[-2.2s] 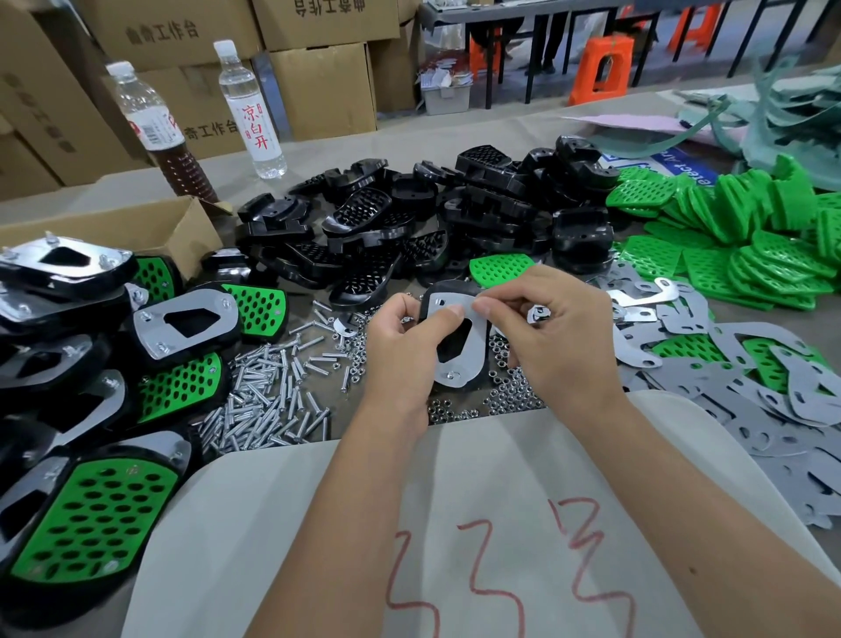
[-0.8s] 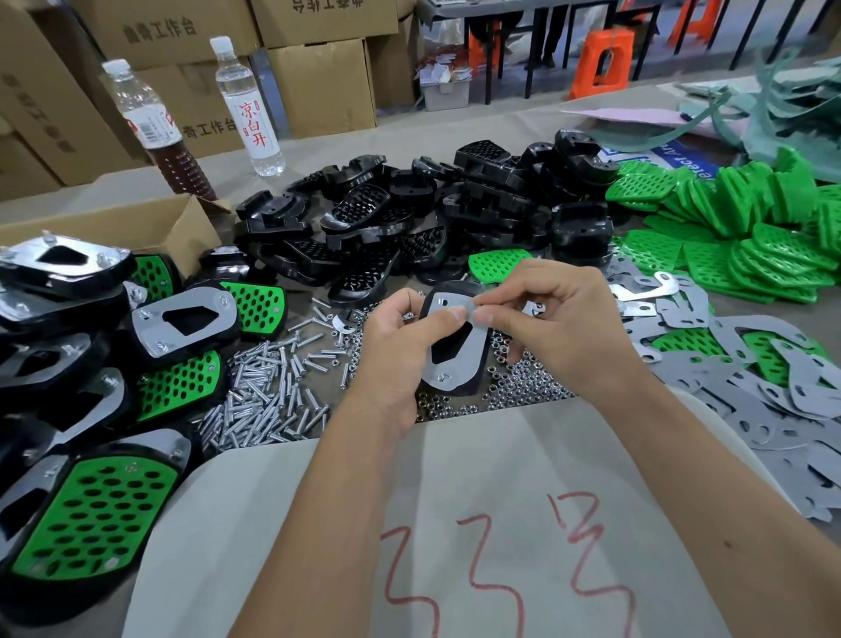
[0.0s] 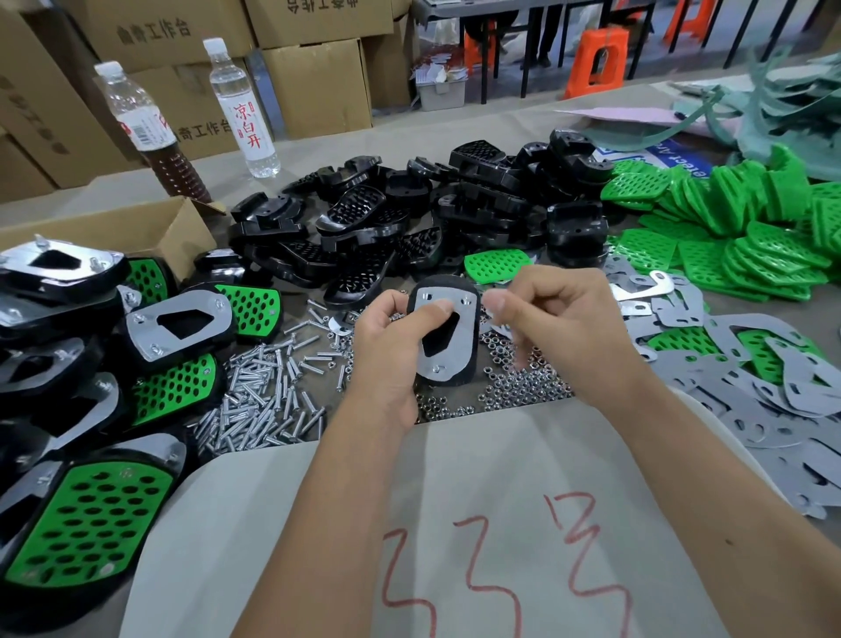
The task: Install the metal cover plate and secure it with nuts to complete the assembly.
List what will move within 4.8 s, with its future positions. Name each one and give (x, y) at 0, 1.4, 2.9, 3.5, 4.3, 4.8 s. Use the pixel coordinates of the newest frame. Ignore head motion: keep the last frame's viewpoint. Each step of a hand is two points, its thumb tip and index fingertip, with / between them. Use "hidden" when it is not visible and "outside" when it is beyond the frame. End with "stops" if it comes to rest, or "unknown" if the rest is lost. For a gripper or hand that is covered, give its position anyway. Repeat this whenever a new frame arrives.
black pedal with metal cover plate: (444, 332) (439, 327) (431, 328) (447, 359) stops
left hand: (452, 309)/(430, 314) (440, 305)/(402, 321) (421, 311)/(413, 319) (454, 333)/(452, 331) (468, 336)/(453, 340) (467, 340)/(456, 342)
right hand: (487, 295)/(500, 317) (461, 298)/(470, 300) (478, 302)/(474, 282) (457, 321)/(453, 305) (466, 330)/(464, 320) (471, 328)/(475, 325)

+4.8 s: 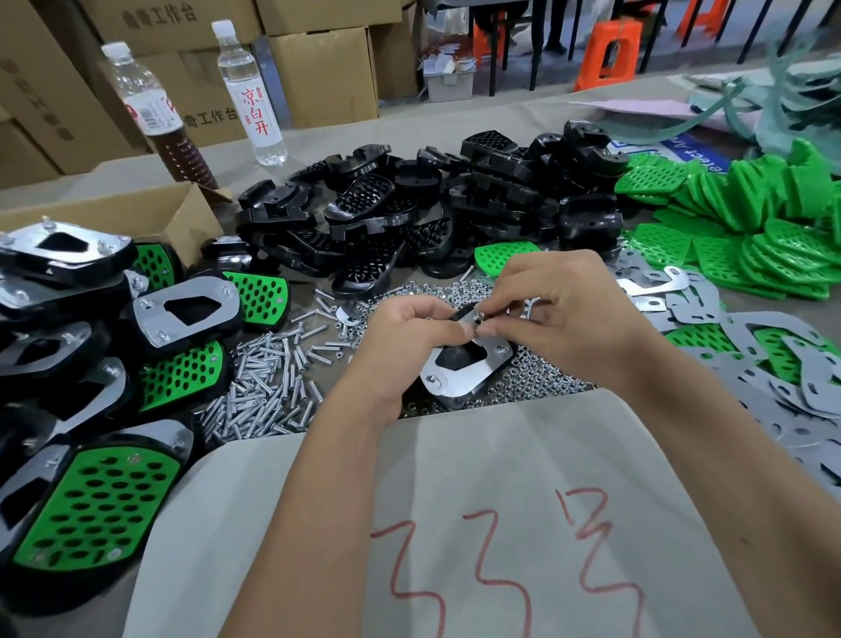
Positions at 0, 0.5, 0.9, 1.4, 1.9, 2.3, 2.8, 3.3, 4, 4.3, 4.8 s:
black pedal with metal cover plate: (461, 357) (462, 354) (457, 338) (459, 338) (462, 354) (452, 351) (427, 342) (447, 277) (414, 290) (417, 292) (429, 294)
small steel nut: hidden hidden hidden hidden hidden hidden hidden hidden hidden (458, 306) (446, 330)
left hand: (479, 332)/(466, 334) (476, 328)/(458, 336) (456, 317)/(459, 323) (466, 318)/(461, 327) (473, 328)/(457, 341) (458, 321)/(451, 339) (422, 310)/(421, 322) (470, 300)/(445, 295) (408, 284)/(388, 296) (423, 292)/(418, 292) (434, 299)/(435, 289)
right hand: (482, 320)/(487, 317) (473, 316)/(493, 321) (505, 280)/(507, 315) (511, 261)/(497, 310) (473, 309)/(471, 311) (462, 312)/(479, 311) (425, 295)/(444, 300) (471, 238)/(482, 283) (493, 371)/(489, 376) (466, 312)/(460, 305) (453, 334)/(457, 327)

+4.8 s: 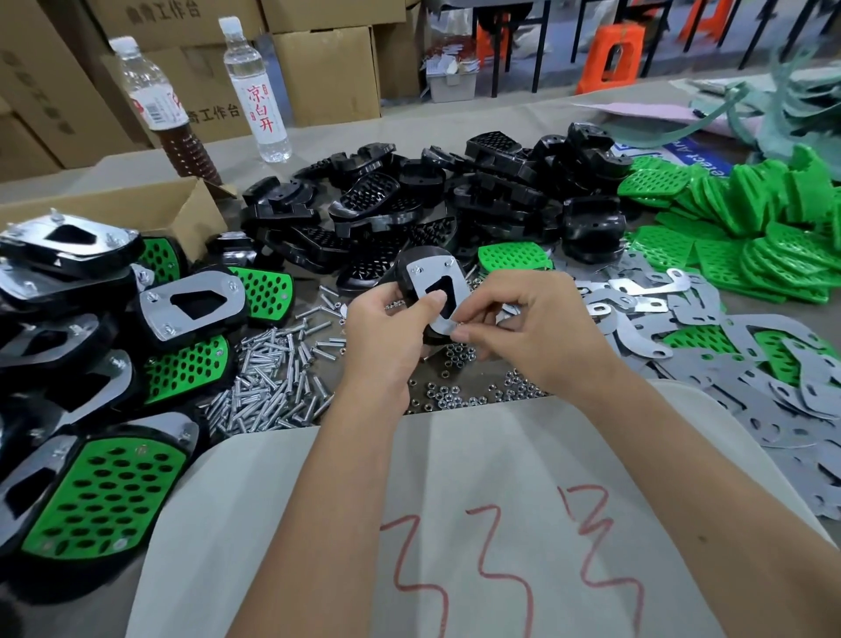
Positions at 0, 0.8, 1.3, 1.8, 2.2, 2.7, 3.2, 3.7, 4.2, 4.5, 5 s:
small steel nut: (451, 328) (462, 322) (463, 314) (469, 319) (473, 326) (465, 312) hidden hidden hidden hidden hidden
left hand: (439, 297)/(440, 288) (457, 314)/(446, 287) (454, 299)/(449, 290) (452, 305)/(446, 296) (454, 311)/(451, 298) (443, 302)/(441, 290) (440, 308)/(432, 301) (447, 298)/(427, 296) (441, 301)/(427, 300) (436, 306)/(421, 304) (446, 301)/(421, 309)
right hand: (457, 332)/(461, 325) (463, 335)/(469, 321) (470, 322)/(463, 312) (471, 324)/(469, 312) (471, 332)/(479, 325) (465, 310)/(486, 327) (457, 313)/(462, 310) (468, 300)/(483, 333) (455, 300)/(478, 321) stops

